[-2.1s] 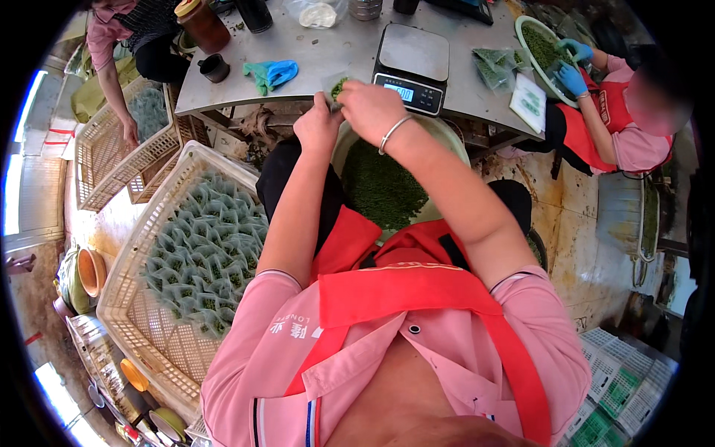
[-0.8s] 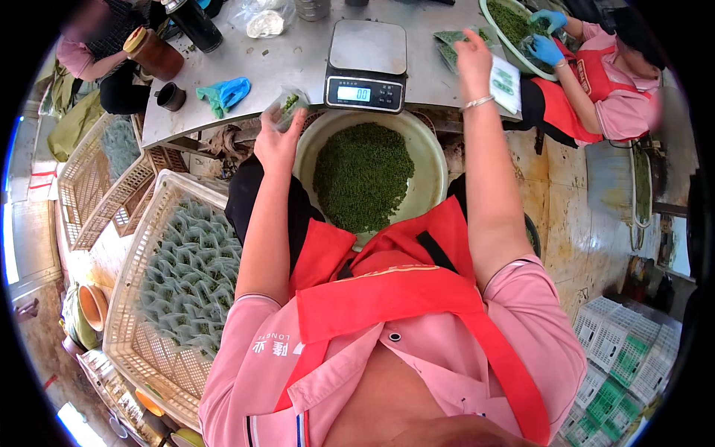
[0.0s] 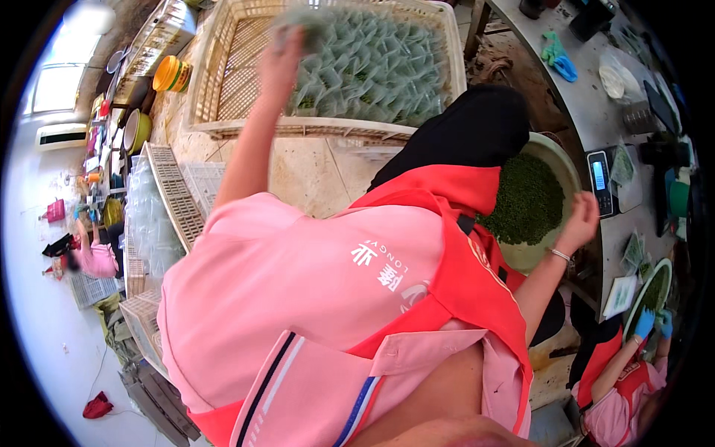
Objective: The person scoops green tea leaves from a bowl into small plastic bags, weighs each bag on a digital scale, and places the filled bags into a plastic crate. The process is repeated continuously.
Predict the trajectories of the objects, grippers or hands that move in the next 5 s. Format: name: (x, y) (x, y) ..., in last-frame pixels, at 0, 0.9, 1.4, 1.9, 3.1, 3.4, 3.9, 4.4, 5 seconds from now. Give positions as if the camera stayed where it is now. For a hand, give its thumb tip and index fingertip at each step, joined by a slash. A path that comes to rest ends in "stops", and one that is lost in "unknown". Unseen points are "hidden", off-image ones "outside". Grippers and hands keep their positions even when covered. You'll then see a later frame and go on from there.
small clear bag of green tea leaves: (622, 165) (622, 165) (622, 165) (622, 165) (620, 148) (584, 140) (573, 130) (578, 135) (234, 68)
small clear bag of green tea leaves: (633, 250) (633, 250) (633, 250) (633, 250) (633, 250) (633, 250) (633, 250) (633, 244) (622, 183)
left hand: (302, 31)/(292, 30) (464, 93)/(471, 71) (525, 183)/(536, 181) (522, 185)/(531, 183) (580, 137)/(589, 125) (567, 144)/(577, 126) (567, 141)/(576, 119) (577, 122)/(574, 110) (234, 64)/(227, 66)
right hand: (578, 198)/(583, 191) (529, 214)/(532, 214) (590, 195)/(591, 192) (473, 205)/(475, 204) (607, 159)/(607, 159) (574, 149)/(572, 147) (586, 169)/(592, 155) (639, 243)/(638, 238) (518, 197)/(520, 190)

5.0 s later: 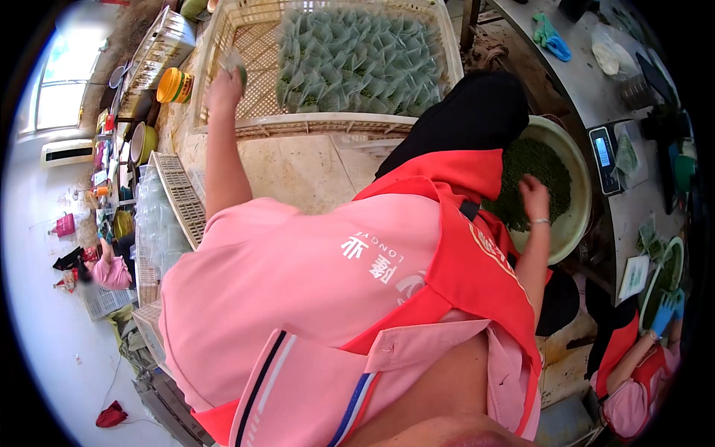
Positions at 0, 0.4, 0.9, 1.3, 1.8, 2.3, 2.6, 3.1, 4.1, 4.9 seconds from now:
small clear bag of green tea leaves: (627, 155) (627, 155) (627, 155) (627, 155) (627, 155) (627, 155) (626, 156) (587, 109) (582, 108) (286, 28)
small clear bag of green tea leaves: hidden hidden (646, 233) (646, 233) (646, 233) (646, 233) (646, 233) (646, 233) (648, 239) (625, 162)
left hand: (236, 68)/(230, 70) (302, 101)/(291, 101) (277, 101)/(277, 102) (306, 25)/(304, 15) (547, 83)/(553, 75) (547, 102)/(551, 93) (566, 110)/(568, 104) (569, 119)/(576, 100) (579, 111)/(574, 92) (282, 25)/(282, 21)
right hand: (524, 183)/(526, 176) (477, 191)/(482, 190) (532, 196)/(533, 195) (613, 188)/(613, 186) (556, 199)/(554, 196) (574, 193)/(575, 188) (601, 184)/(611, 179) (583, 127)/(582, 125) (643, 235)/(644, 234) (552, 183)/(552, 175)

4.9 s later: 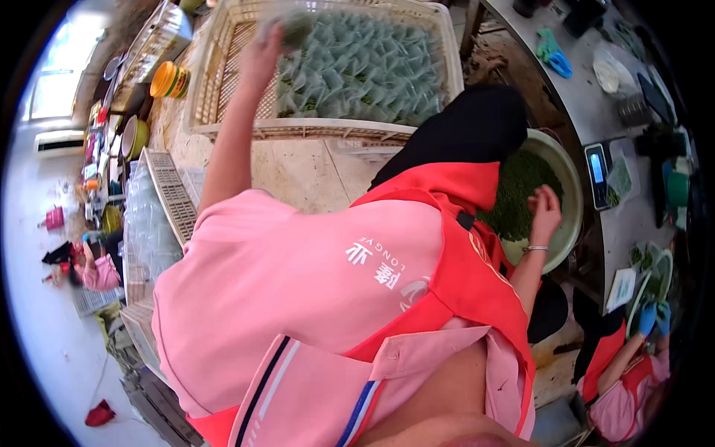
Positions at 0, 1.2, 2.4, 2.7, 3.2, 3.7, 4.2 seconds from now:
left hand: (286, 27)/(286, 22) (523, 124)/(531, 115) (558, 125)/(560, 121) (559, 127)/(560, 124) (559, 129)/(561, 125) (560, 133)/(562, 129) (563, 135)/(565, 131)
right hand: (546, 196)/(546, 188) (547, 216)/(548, 216) (604, 187)/(613, 178) (599, 203)/(608, 199) (596, 199)/(598, 202) (572, 202)/(568, 204) (602, 200)/(610, 194)

